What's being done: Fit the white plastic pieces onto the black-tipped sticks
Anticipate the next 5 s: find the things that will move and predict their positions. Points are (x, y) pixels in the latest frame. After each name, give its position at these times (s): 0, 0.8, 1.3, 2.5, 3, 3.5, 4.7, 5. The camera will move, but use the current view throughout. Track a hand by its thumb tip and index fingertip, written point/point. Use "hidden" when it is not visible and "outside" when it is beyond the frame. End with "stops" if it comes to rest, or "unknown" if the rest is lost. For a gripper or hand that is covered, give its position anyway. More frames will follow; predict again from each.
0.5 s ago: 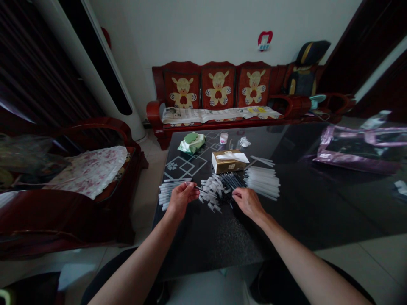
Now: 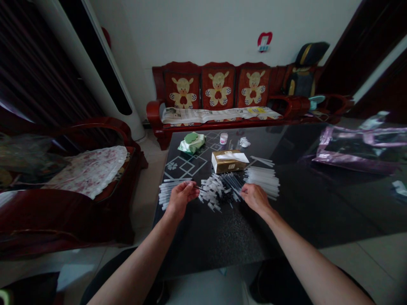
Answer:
thin black ink refill: (198, 187) (199, 188) (201, 195) (218, 229) (220, 231) hidden hidden hidden
translucent white pen barrel: hidden hidden (257, 194) (233, 189) (223, 199) (204, 192) (198, 191) (198, 192)
left hand: (195, 183)/(195, 184) (196, 183)/(196, 185) (201, 186)/(201, 190) (227, 215)/(230, 214) (223, 204)/(224, 210) (208, 190)/(205, 191) stops
right hand: (242, 192)/(242, 193) (262, 193)/(262, 193) (262, 197)/(262, 197) (233, 188)/(233, 192) (223, 198)/(225, 204) (215, 220)/(218, 223) (249, 191)/(249, 196) (264, 192)/(261, 193)

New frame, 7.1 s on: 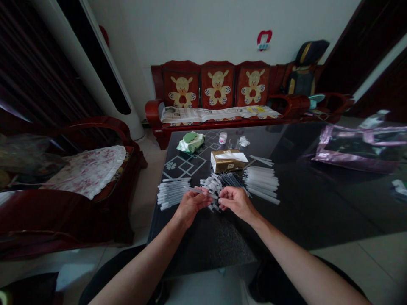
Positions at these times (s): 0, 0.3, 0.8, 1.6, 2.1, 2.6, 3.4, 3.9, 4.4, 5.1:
translucent white pen barrel: (202, 193) (202, 193) (204, 192) (204, 193) (206, 193) (206, 193) (206, 194) (211, 191) (223, 186) (220, 196)
left hand: (209, 192)/(208, 192) (208, 192)/(208, 192) (208, 191)/(208, 191) (208, 192)/(208, 192) (209, 192)/(209, 192) (209, 192)/(210, 192) (209, 193)/(210, 193) (214, 201)/(215, 195) (209, 211)/(212, 210) (202, 192)/(201, 190)
right hand: (219, 200)/(220, 199) (219, 199)/(220, 198) (219, 197)/(220, 196) (219, 195)/(219, 197) (220, 194)/(219, 201) (220, 194)/(219, 200) (220, 195)/(219, 202) (222, 193)/(222, 199) (231, 192)/(231, 196) (234, 198)/(232, 203)

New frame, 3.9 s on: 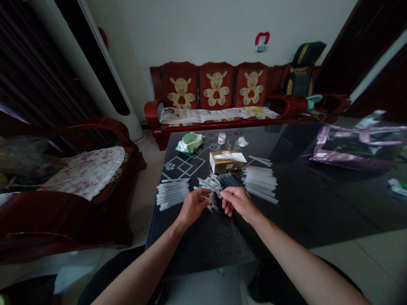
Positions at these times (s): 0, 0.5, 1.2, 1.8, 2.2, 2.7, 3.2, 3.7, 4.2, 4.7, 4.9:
translucent white pen barrel: (210, 191) (222, 186) (219, 196) (213, 201) (204, 204) (205, 206) (205, 216) (205, 213) (198, 207) (183, 205) (182, 202)
small translucent pen cap: hidden hidden (201, 194) (205, 197) (196, 201) (197, 204) (197, 216) (198, 212) hidden hidden hidden
left hand: (213, 201)/(213, 196) (208, 211)/(211, 210) (201, 192)/(200, 190) (204, 191)/(207, 194) (192, 183)/(209, 195) (199, 186)/(211, 193) (200, 187)/(214, 202) (208, 202)/(213, 210) (191, 208)/(192, 209) (175, 209)/(179, 205) (176, 209)/(180, 204)
right hand: (220, 193)/(221, 200) (229, 192)/(229, 196) (232, 198)/(231, 204) (221, 204)/(220, 210) (213, 208)/(216, 216) (215, 210)/(215, 215) (210, 217)/(218, 228) (213, 217)/(216, 226) (227, 203)/(228, 208) (242, 198)/(240, 199) (236, 197)/(236, 199)

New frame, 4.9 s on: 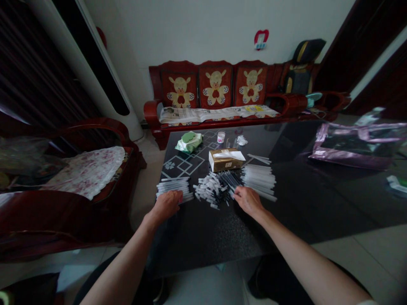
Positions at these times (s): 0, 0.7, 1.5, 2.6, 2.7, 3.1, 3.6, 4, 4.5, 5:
translucent white pen barrel: (181, 200) (181, 200) hidden hidden hidden hidden (174, 205) stops
thin black ink refill: hidden (232, 191) (228, 187) (209, 193) (209, 193) (209, 191) (192, 185) (198, 189) (199, 191) (216, 226)
translucent white pen barrel: hidden hidden hidden hidden hidden hidden hidden hidden (255, 189) (230, 187)
left hand: (176, 207)/(180, 202) (183, 202)/(184, 198) (199, 187)/(200, 192) (198, 186)/(196, 186) (198, 186)/(195, 186) (197, 185)/(195, 185) (190, 181)/(188, 181) (196, 185)/(195, 185) (197, 186)/(197, 186) (221, 212)/(223, 198)
right hand: (235, 195)/(235, 196) (234, 193)/(234, 196) (231, 195)/(230, 199) (229, 195)/(225, 193) (227, 195)/(224, 194) (222, 196)/(221, 194) (235, 195)/(234, 195) (257, 190)/(256, 191) (260, 191)/(259, 192) (231, 183)/(232, 186)

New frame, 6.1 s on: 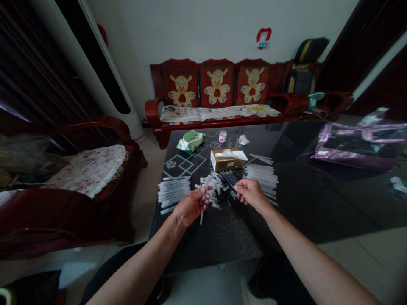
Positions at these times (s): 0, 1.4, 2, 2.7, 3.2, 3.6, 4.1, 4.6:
right hand: (233, 188)/(233, 190) (221, 194)/(220, 195) (220, 196)/(221, 196) (219, 194)/(219, 195) stops

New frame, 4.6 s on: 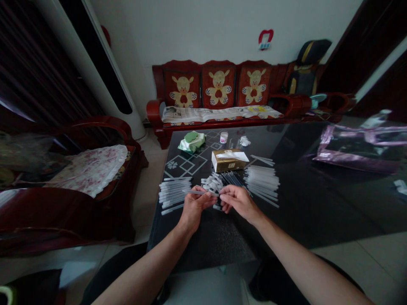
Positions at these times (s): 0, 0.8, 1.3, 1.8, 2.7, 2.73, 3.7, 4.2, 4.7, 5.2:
translucent white pen barrel: (202, 193) (205, 195) (205, 194) (188, 185) (195, 187) (195, 187) (195, 187) (200, 190) (215, 206) (222, 210)
small translucent pen cap: hidden hidden hidden hidden hidden hidden hidden (213, 205) (226, 187) (225, 186)
left hand: (211, 192)/(206, 193) (213, 194)/(208, 194) (211, 192)/(207, 192) (193, 181)/(191, 183) (206, 190)/(206, 193) (207, 191)/(207, 193) (206, 192)/(205, 191) (210, 197)/(210, 193) (221, 209)/(224, 208) (227, 218)/(231, 218)
right hand: (221, 194)/(220, 196) (221, 193)/(221, 201) (221, 193)/(221, 201) (221, 201)/(220, 204) (254, 187)/(253, 189) (253, 188)/(252, 190) (221, 199)/(220, 201) (210, 201)/(211, 201) (226, 186)/(223, 183) (227, 183)/(226, 182)

